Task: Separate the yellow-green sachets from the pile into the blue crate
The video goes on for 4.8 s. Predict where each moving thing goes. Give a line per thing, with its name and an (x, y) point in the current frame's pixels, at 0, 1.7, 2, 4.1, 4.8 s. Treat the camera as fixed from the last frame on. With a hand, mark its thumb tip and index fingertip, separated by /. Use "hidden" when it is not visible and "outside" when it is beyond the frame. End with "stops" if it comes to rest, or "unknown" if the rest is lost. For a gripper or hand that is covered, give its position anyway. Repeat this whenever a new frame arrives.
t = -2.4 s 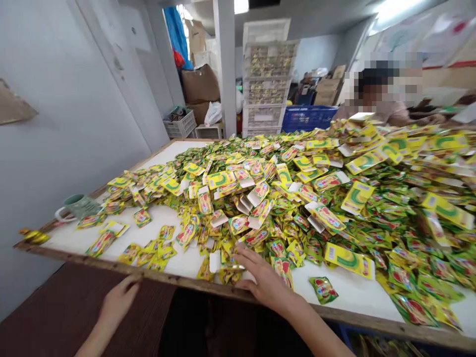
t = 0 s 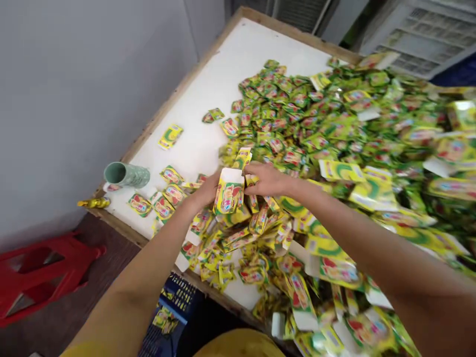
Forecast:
left hand: (235, 184)/(238, 175) outside outside outside/(329, 349) outside/(331, 356)
right hand: (246, 192)/(242, 180) outside outside outside outside

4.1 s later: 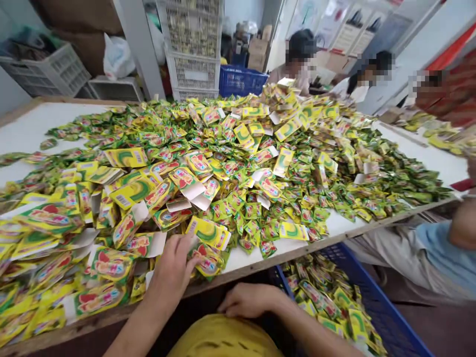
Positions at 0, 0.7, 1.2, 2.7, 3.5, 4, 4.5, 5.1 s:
yellow watermelon-print carton: (207, 260) (203, 249) (187, 241) (248, 252) stops
small yellow-green sachet: hidden hidden (254, 231) (254, 235) (246, 237) (247, 234) (246, 236) hidden
left hand: (199, 250)/(196, 234) (201, 246)/(192, 236) (188, 242)/(167, 222) (247, 251)/(245, 249) (247, 251)/(245, 251) (247, 248)/(243, 249) (249, 249)/(246, 248) (246, 249)/(250, 245)
right hand: (227, 320)/(223, 316) (260, 238)/(262, 226) (253, 238)/(254, 223) (252, 238)/(251, 230) (253, 235)/(251, 240) (254, 231)/(252, 228) (253, 237)/(249, 230) (257, 242)/(252, 242)

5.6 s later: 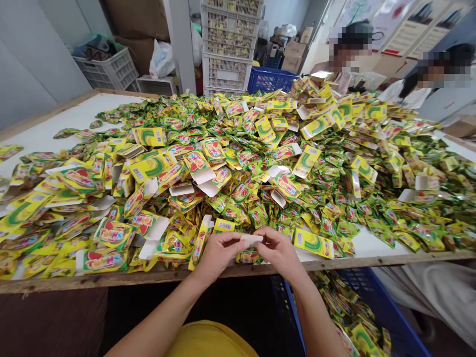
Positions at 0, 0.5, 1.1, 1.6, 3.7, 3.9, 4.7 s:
yellow watermelon-print carton: (250, 249) (249, 251) (252, 250) outside hidden hidden hidden
yellow watermelon-print carton: (223, 228) (223, 228) (223, 228) (223, 228) (223, 228) (223, 228) (234, 231)
blue plastic crate: hidden hidden hidden hidden outside (33, 328) (33, 328)
small yellow sachet: hidden hidden hidden hidden (248, 250) (277, 244) (284, 246)
left hand: (248, 243)/(249, 237) (247, 240)/(251, 236) (251, 257)/(260, 244) outside (82, 286)/(93, 293) (114, 304)/(118, 316) (236, 239)/(224, 229)
right hand: (255, 243)/(252, 237) (254, 241)/(251, 237) (264, 250)/(262, 240) (189, 248)/(190, 227) (249, 250)/(243, 239) (278, 245)/(266, 233) (274, 250)/(271, 240)

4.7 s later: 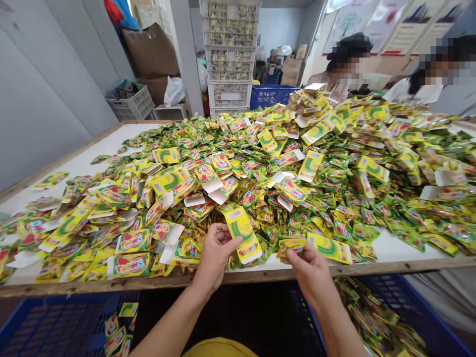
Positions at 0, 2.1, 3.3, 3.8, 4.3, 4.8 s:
yellow watermelon-print carton: (242, 234) (244, 263) (244, 252) (211, 246) hidden hidden
left hand: (244, 241)/(233, 233) (250, 257)/(255, 245) (243, 251)/(245, 248) (201, 242)/(201, 226) (83, 307)/(87, 300) (194, 237)/(190, 243)

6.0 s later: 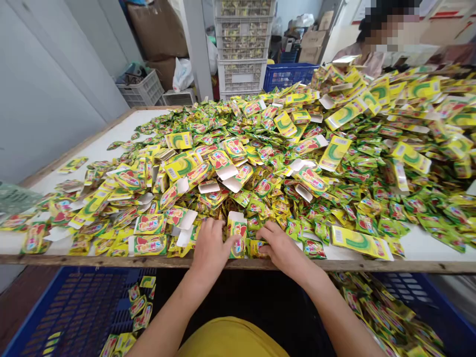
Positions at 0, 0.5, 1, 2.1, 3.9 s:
yellow watermelon-print carton: (237, 235) (253, 240) (249, 239) (251, 240) hidden
small yellow-green sachet: (257, 247) (264, 218) (252, 227) hidden hidden
left hand: (235, 231)/(227, 225) (252, 238)/(248, 237) (254, 242)/(252, 235) (250, 237)/(258, 232) unknown
right hand: (262, 245)/(253, 240) (273, 223)/(271, 217) (264, 233)/(248, 232) (262, 238)/(264, 230) (290, 219)/(296, 221)

